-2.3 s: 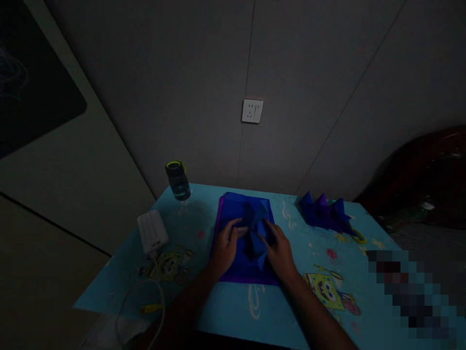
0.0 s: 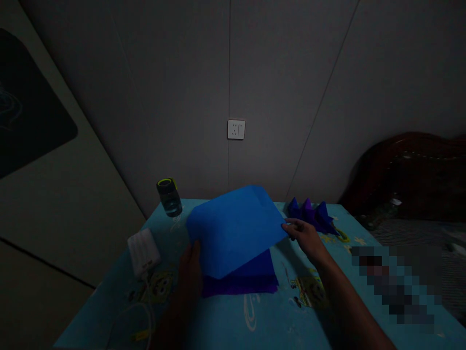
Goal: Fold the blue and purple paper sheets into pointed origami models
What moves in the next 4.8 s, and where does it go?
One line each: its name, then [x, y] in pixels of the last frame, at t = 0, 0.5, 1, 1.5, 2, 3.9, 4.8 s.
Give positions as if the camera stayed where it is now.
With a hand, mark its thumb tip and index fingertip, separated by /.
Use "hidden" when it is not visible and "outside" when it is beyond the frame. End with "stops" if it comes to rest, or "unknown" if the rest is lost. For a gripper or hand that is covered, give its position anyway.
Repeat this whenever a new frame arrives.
light blue origami paper: [237, 229] [242, 241] [242, 258] [240, 249] [236, 244] [249, 247] [244, 244]
stack of blue and purple paper sheets: [248, 277] [248, 277] [248, 277] [248, 277] [248, 277] [248, 253] [248, 227]
right hand: [282, 225]/[280, 223] [274, 209]/[277, 200] [279, 286]/[278, 265] [275, 273]/[274, 255] [259, 256]/[256, 253] [269, 236]/[267, 231] [275, 226]/[274, 232]

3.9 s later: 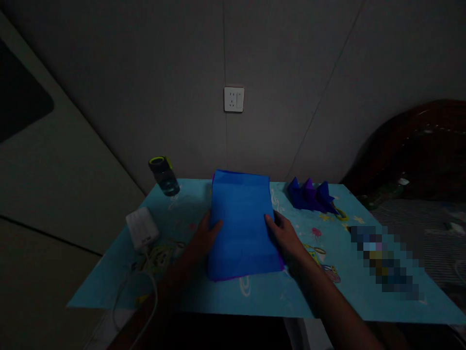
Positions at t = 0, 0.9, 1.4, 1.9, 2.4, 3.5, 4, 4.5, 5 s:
light blue origami paper: [242, 226] [205, 241] [221, 222] [227, 191] stops
dark blue origami paper: [295, 193] [295, 193] [295, 193] [289, 189] [261, 194] [235, 221] [235, 222] [230, 222] [234, 219]
stack of blue and purple paper sheets: [243, 230] [242, 206] [231, 220] [232, 224] stops
left hand: [223, 219]/[220, 208] [219, 208]/[217, 203] [216, 205]/[212, 203] [228, 219]/[228, 208] [235, 226]/[238, 210] [229, 225]/[234, 218] [236, 225]/[231, 217] [231, 222]/[229, 218] [226, 222]/[227, 213]
right hand: [267, 214]/[265, 209] [273, 205]/[271, 211] [251, 199]/[254, 199] [288, 198]/[294, 190] [269, 210]/[269, 210] [238, 229]/[241, 210] [245, 227]/[239, 216] [240, 236]/[233, 225] [245, 228]/[245, 213]

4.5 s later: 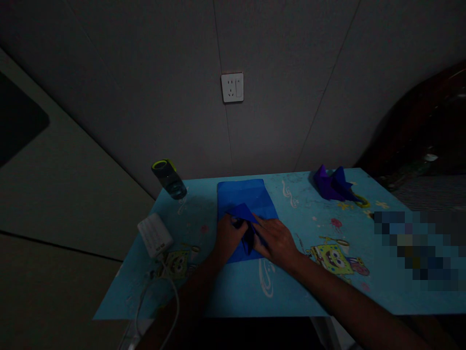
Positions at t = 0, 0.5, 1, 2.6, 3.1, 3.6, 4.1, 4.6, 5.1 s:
dark blue origami paper: [245, 225] [250, 221] [262, 221] [249, 200] [256, 222] [247, 225] [250, 227] [247, 218] [246, 217]
left hand: [244, 221]/[241, 217] [239, 222]/[239, 212] [248, 225]/[250, 211] [209, 200]/[209, 200] unknown
right hand: [256, 236]/[248, 225] [261, 227]/[259, 212] [265, 216]/[272, 209] [296, 201]/[296, 207] [307, 191]/[303, 189] [283, 232]/[275, 215] [290, 246]/[280, 239] [274, 230]/[270, 220] [239, 228]/[238, 210]

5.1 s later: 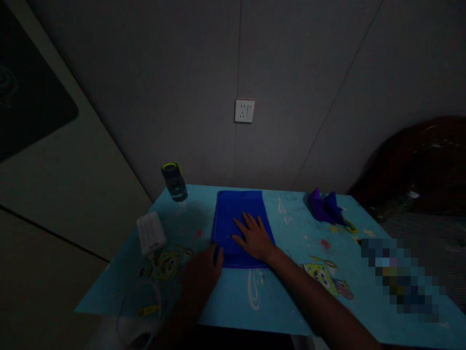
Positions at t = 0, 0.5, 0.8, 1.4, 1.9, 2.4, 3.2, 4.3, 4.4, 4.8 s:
dark blue origami paper: [242, 227] [244, 229] [245, 228] [235, 209] stops
purple origami paper: [317, 204] [317, 204] [317, 204] [321, 198] [320, 201] [251, 206] [252, 226] [263, 229] [263, 228] [267, 222]
stack of blue and purple paper sheets: [242, 233] [245, 235] [245, 233] [232, 218] stops
left hand: [220, 250]/[216, 246] [221, 236]/[219, 228] [221, 238]/[220, 229] [220, 230]/[220, 222] [252, 250]/[255, 231] [241, 223]/[237, 208] [246, 235]/[246, 220] [249, 234]/[251, 224] [249, 234]/[252, 224] [242, 224]/[244, 220]
right hand: [233, 237]/[235, 220] [271, 227]/[269, 220] [267, 231]/[265, 223] [316, 215]/[316, 205] [323, 217]/[323, 217] [263, 235]/[259, 231] [258, 235]/[254, 223] [267, 226]/[270, 222] [268, 226]/[270, 221] [285, 220]/[277, 218]

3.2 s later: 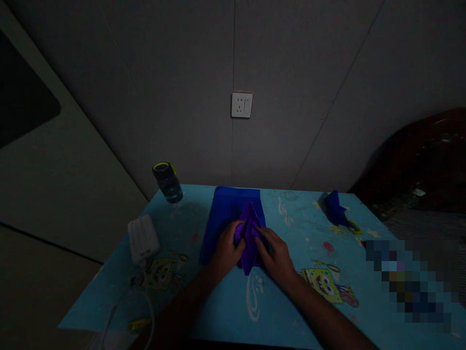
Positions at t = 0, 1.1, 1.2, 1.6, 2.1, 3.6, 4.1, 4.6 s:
purple origami paper: [249, 236] [261, 239] [261, 239] [264, 232] [265, 226] [261, 257] [245, 240] [231, 224]
left hand: [243, 239]/[244, 223] [247, 239]/[250, 227] [247, 239]/[251, 228] [240, 228]/[242, 223] [219, 215]/[219, 213] [216, 242]/[215, 224] unknown
right hand: [257, 239]/[252, 226] [266, 230]/[270, 224] [268, 230]/[270, 224] [285, 224]/[277, 220] [308, 216]/[303, 214] [306, 216]/[296, 222] [311, 212]/[289, 214] [262, 241]/[256, 240]

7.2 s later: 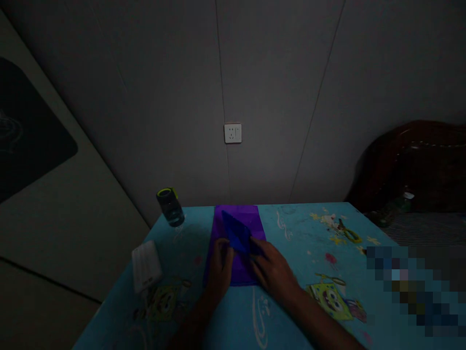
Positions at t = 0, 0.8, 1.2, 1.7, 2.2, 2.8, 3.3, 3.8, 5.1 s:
dark blue origami paper: [239, 235] [239, 265] [243, 267] [252, 267] [252, 268] [252, 266] [255, 263] [252, 261] [262, 282]
right hand: [255, 262]/[248, 255] [251, 265]/[247, 264] [254, 263]/[251, 257] [262, 269]/[263, 263] [259, 264]/[257, 257] [267, 260]/[260, 246] [272, 250]/[267, 237] [282, 242]/[275, 231] [303, 232]/[296, 242]

